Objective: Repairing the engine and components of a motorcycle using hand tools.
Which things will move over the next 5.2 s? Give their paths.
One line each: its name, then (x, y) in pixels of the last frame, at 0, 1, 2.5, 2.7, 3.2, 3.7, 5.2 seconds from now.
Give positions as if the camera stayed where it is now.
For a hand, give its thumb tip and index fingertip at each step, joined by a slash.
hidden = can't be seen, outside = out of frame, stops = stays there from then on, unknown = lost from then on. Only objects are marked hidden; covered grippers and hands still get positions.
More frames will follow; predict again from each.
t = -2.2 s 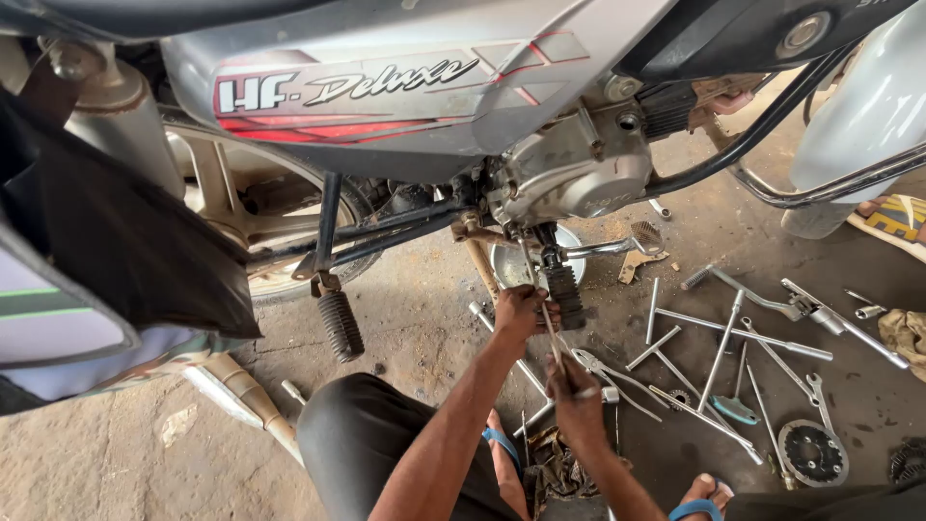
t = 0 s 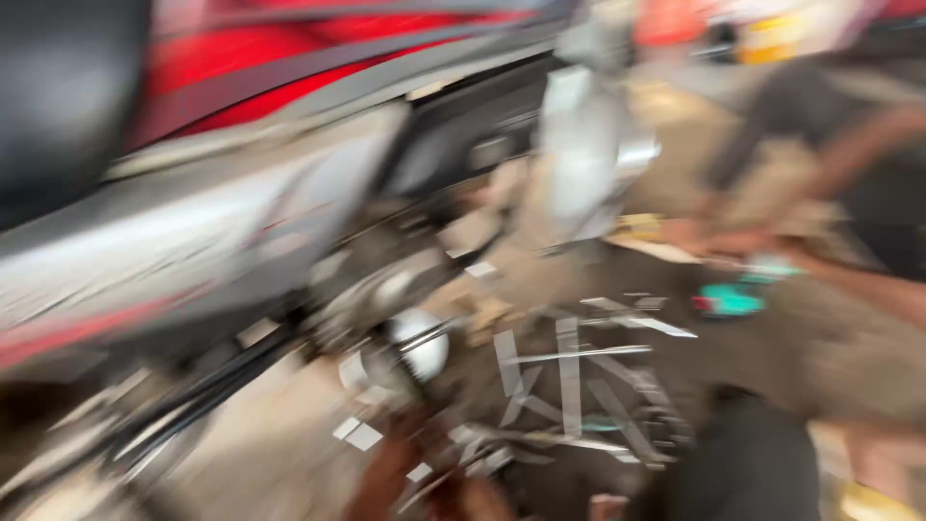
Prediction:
long steel T-handle socket wrench: hidden (433, 421) (430, 418) (429, 416) (429, 413) (417, 405) (502, 316)
left hand: (392, 406)/(424, 406) (419, 385)/(429, 390) (417, 386)/(426, 388) (420, 389)/(430, 397) (418, 386)/(425, 394) (419, 394)/(425, 399) (481, 285)/(491, 288)

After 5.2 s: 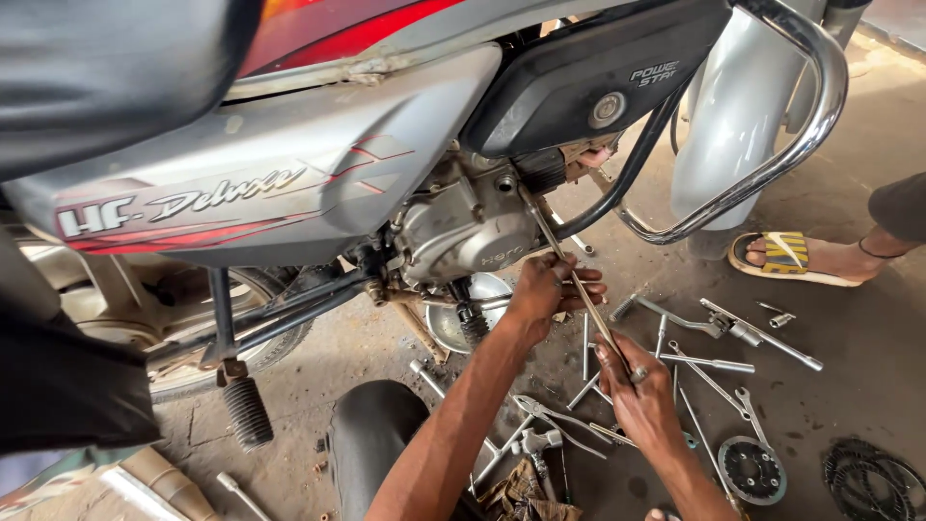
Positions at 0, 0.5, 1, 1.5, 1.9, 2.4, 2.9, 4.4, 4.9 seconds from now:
long steel T-handle socket wrench: (586, 297) (576, 298) (586, 287) (592, 285) (594, 284) (585, 285) (610, 345) (558, 363) (554, 363)
left hand: (568, 258)/(579, 262) (574, 268)/(586, 278) (569, 245)/(581, 252) (565, 240)/(578, 246) (567, 236)/(579, 239) (568, 240)/(577, 243) (589, 311)/(604, 319) (551, 331)/(561, 337) (549, 331)/(560, 339)
right hand: (600, 353)/(593, 337) (637, 345)/(618, 348) (695, 398)/(671, 436) (685, 403)/(645, 430) (647, 414)/(647, 380) (586, 340)/(604, 302) (625, 410)/(629, 379) (557, 407)/(555, 391) (553, 407)/(553, 392)

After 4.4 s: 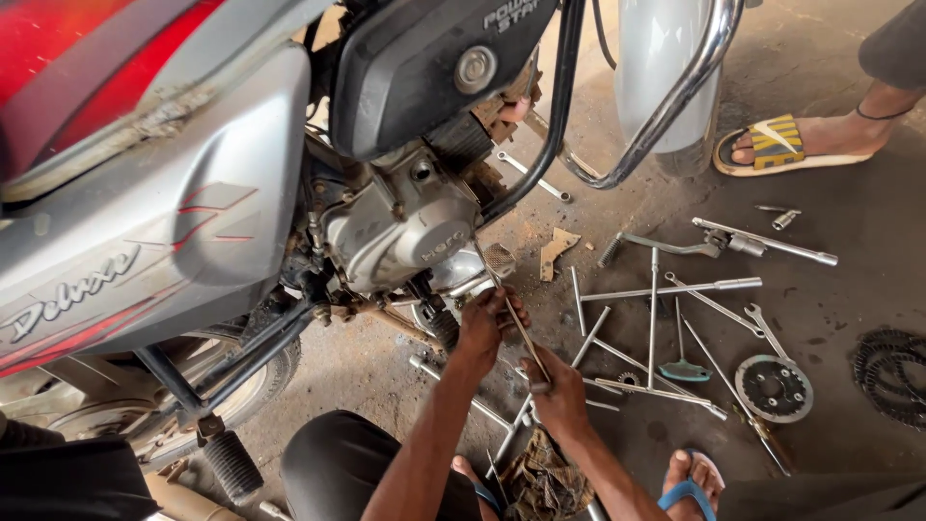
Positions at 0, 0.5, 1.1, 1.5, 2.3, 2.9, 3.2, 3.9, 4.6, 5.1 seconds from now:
long steel T-handle socket wrench: (517, 320) (513, 321) (514, 316) (520, 330) (522, 328) (523, 332) (523, 333) (525, 326) (529, 304) (523, 306)
left hand: (501, 290)/(514, 294) (500, 291)/(514, 295) (498, 288)/(511, 290) (496, 287)/(511, 292) (492, 285)/(501, 288) (459, 247)/(460, 238) (457, 251)/(459, 241) (466, 270)/(463, 259) (532, 302)/(542, 309) (527, 299)/(537, 302)
right hand: (525, 364)/(523, 348) (521, 366)/(521, 350) (519, 359)/(513, 350) (529, 380)/(531, 362) (530, 373)/(530, 355) (536, 375)/(530, 362) (535, 376)/(528, 365) (539, 346)/(523, 354) (569, 351)/(553, 362) (584, 362)/(564, 382)

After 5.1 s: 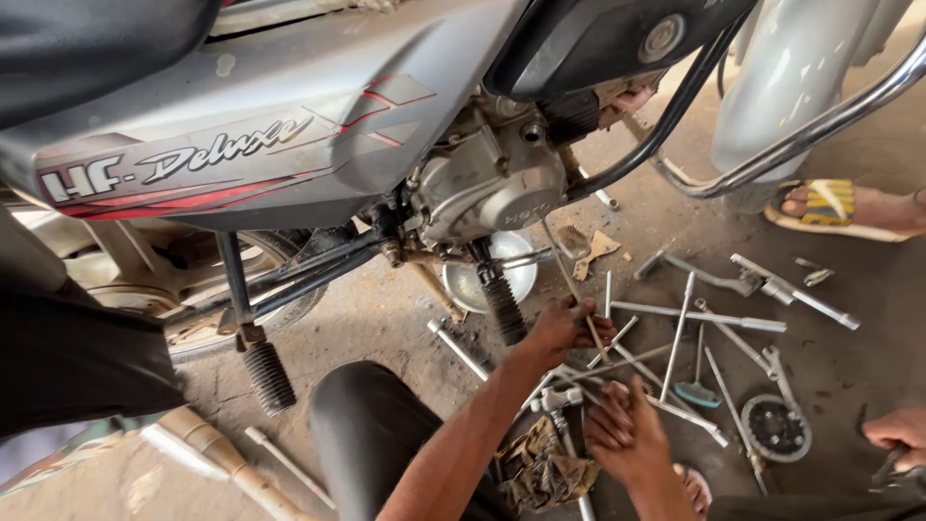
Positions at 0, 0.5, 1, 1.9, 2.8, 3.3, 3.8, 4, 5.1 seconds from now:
long steel T-handle socket wrench: (580, 307) (585, 306) (584, 309) (590, 303) (589, 310) (586, 312) (581, 316) (576, 311) (616, 390)
left hand: (588, 301)/(595, 307) (584, 293)/(591, 300) (583, 293)/(590, 297) (592, 292)/(600, 301) (590, 292)/(594, 295) (585, 290)/(591, 294) (574, 298)/(582, 305) (556, 322)/(575, 335) (613, 355)/(624, 358)
right hand: (637, 376)/(612, 390) (660, 386)/(621, 402) (615, 385)/(624, 369) (651, 386)/(622, 408) (629, 367)/(594, 375) (639, 402)/(632, 403) (594, 354)/(598, 327) (610, 357)/(597, 338) (633, 468)/(634, 446)

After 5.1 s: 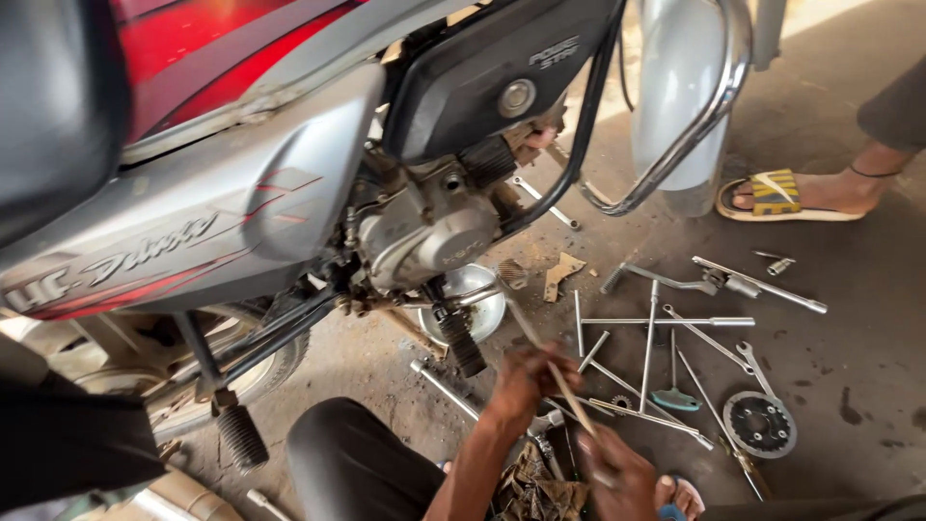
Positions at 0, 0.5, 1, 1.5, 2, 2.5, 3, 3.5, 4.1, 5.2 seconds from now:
long steel T-handle socket wrench: (557, 375) (563, 314) (561, 308) (565, 303) (554, 275) (543, 279) (543, 279) (543, 305) (496, 294) (443, 330)
left hand: (545, 342)/(561, 344) (550, 285)/(558, 286) (700, 330)/(682, 303) (758, 326)/(722, 312) (543, 261)/(534, 254) (630, 304)/(625, 276) (753, 295)/(694, 273) (498, 287)/(499, 282) (535, 366)/(556, 342) (416, 311)/(414, 297)
right hand: (582, 444)/(583, 425) (586, 370)/(585, 353) (599, 353)/(591, 346) (617, 348)/(602, 346) (591, 328)/(587, 320) (576, 331)/(566, 321) (580, 310)/(561, 317) (574, 356)/(573, 345) (538, 359)/(534, 348) (484, 385)/(486, 375)

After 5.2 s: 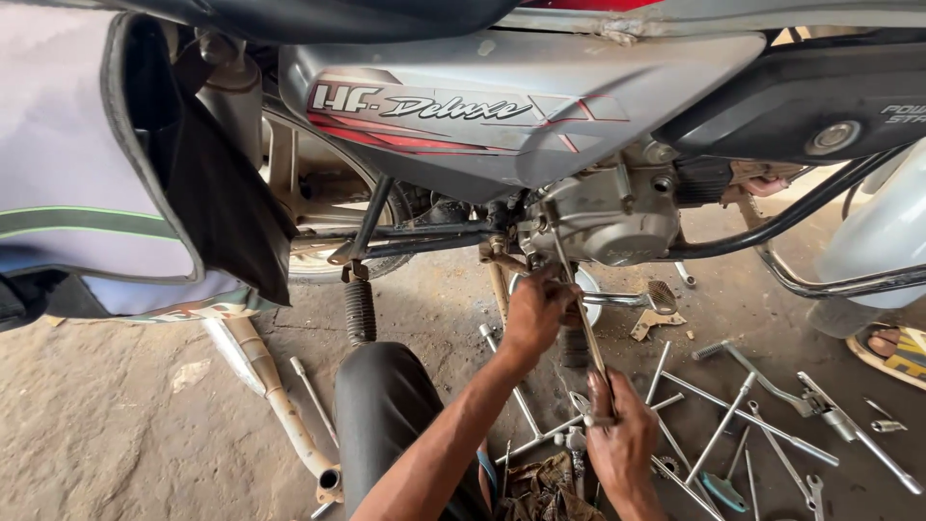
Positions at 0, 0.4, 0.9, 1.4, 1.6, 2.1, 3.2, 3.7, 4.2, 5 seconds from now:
long steel T-handle socket wrench: (583, 316) (572, 322) (571, 310) (591, 321) (593, 361) (556, 354) (537, 371) (546, 370) (542, 371) (604, 451)
left hand: (573, 286)/(570, 272) (567, 283)/(557, 266) (650, 364)/(644, 362) (594, 315)/(612, 319) (553, 311)/(565, 311) (545, 299)/(546, 293) (526, 332)/(526, 334) (542, 329)/(542, 321) (640, 447)/(630, 443) (655, 394)/(631, 407)
right hand: (597, 384)/(598, 376) (558, 368)/(574, 355) (631, 390)/(615, 378) (600, 382)/(602, 367) (605, 431)/(603, 420) (548, 387)/(547, 387) (548, 434)/(532, 437) (542, 415)/(529, 422) (541, 409)/(526, 412) (606, 470)/(591, 463)

